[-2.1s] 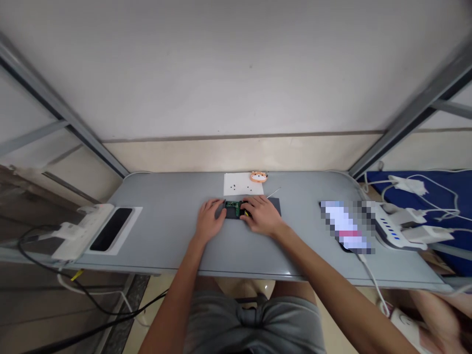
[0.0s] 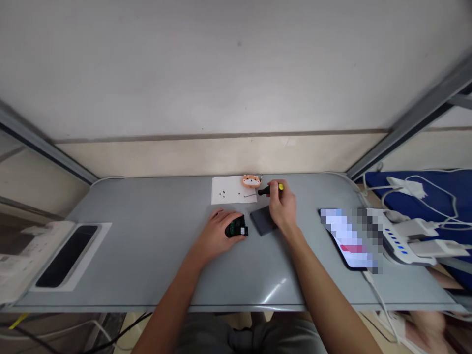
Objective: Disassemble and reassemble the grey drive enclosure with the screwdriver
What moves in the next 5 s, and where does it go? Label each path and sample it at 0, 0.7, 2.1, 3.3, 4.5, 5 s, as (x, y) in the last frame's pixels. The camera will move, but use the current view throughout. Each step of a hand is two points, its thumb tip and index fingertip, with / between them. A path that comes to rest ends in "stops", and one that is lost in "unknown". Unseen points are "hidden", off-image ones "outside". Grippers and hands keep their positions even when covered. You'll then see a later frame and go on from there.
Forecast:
black and yellow screwdriver: (265, 191) (262, 195) (264, 197) (261, 202) (256, 212) (257, 213)
left hand: (242, 235)/(243, 217) (243, 235)/(243, 220) (234, 218)/(233, 217) (231, 217)/(232, 218) (238, 230)/(242, 217) (239, 230)/(242, 217)
right hand: (273, 180)/(267, 186) (281, 177)/(270, 189) (277, 177)/(269, 192) (273, 184)/(263, 194) (256, 198)/(255, 205) (257, 200)/(256, 208)

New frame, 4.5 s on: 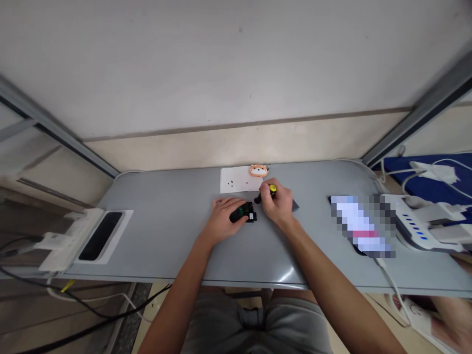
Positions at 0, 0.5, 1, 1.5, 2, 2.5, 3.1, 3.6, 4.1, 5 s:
left hand: (245, 216)/(248, 204) (246, 216)/(249, 204) (246, 217)/(248, 204) (247, 218)/(249, 204) (249, 222)/(249, 206) (249, 222)/(246, 215) stops
right hand: (261, 183)/(260, 192) (261, 185)/(261, 193) (257, 188)/(256, 195) (247, 184)/(257, 192) (257, 179)/(255, 184) (256, 181)/(260, 182) (261, 176)/(269, 184) (267, 173)/(270, 183) (261, 179)/(262, 187) (271, 171)/(265, 178)

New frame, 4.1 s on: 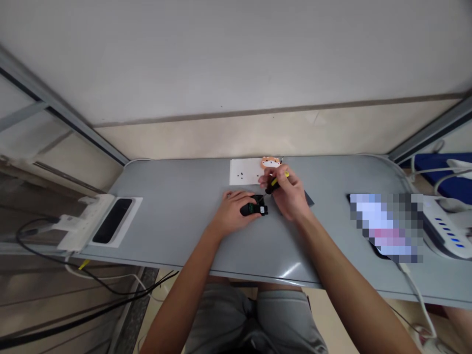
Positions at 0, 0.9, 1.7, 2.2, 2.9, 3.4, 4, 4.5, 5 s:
black and yellow screwdriver: (272, 187) (276, 183) (277, 186) (276, 185) (276, 183) (279, 183) (280, 172) (277, 174) (271, 179)
left hand: (260, 214)/(257, 206) (259, 215)/(255, 207) (259, 214)/(256, 207) (259, 213)/(257, 206) (258, 214)/(257, 206) (259, 213)/(257, 206) (249, 199)/(252, 202) (238, 191)/(240, 190) (239, 188)/(239, 190)
right hand: (277, 170)/(276, 179) (290, 161)/(280, 169) (278, 168)/(282, 177) (277, 167)/(281, 177) (288, 164)/(273, 174) (286, 161)/(280, 176) (289, 160)/(283, 169) (295, 158)/(283, 170) (287, 160)/(276, 174)

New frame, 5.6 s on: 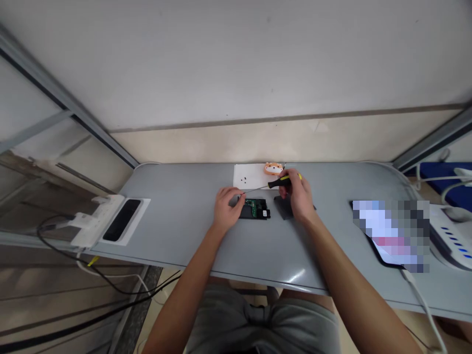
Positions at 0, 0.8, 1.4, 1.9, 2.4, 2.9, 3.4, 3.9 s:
black and yellow screwdriver: (274, 184) (274, 185) (268, 191) (266, 192) (267, 192) (250, 185) (252, 184) (257, 187)
left hand: (243, 194)/(244, 196) (238, 196)/(241, 196) (234, 199)/(244, 200) (235, 199)/(244, 200) (236, 200)/(245, 202) stops
right hand: (289, 166)/(280, 179) (287, 168)/(279, 180) (274, 174)/(272, 186) (271, 177)/(270, 187) (271, 178)/(270, 188) (244, 176)/(249, 181) (248, 166)/(253, 176) (255, 167)/(262, 178)

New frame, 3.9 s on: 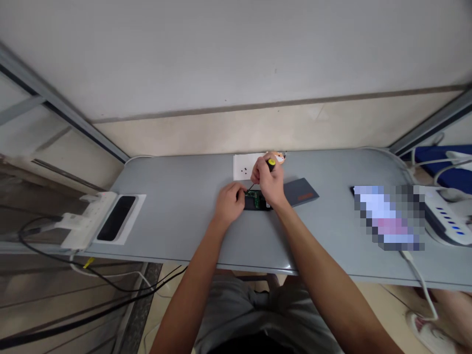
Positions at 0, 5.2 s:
right hand: (259, 155)/(264, 167) (268, 155)/(256, 168)

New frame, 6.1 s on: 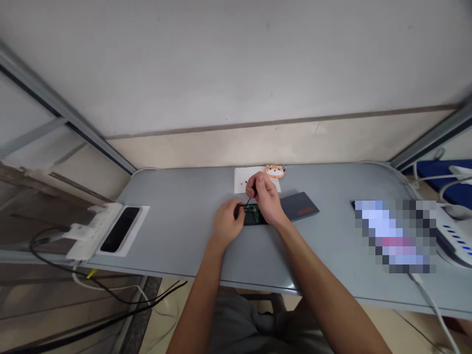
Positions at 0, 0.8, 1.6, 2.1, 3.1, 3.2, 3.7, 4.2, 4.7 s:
right hand: (259, 175)/(251, 189) (259, 172)/(248, 176) (259, 172)/(263, 178) (259, 171)/(266, 182) (260, 171)/(259, 180) (271, 167)/(259, 177) (265, 169)/(258, 176) (267, 169)/(258, 176) (262, 171)/(258, 177)

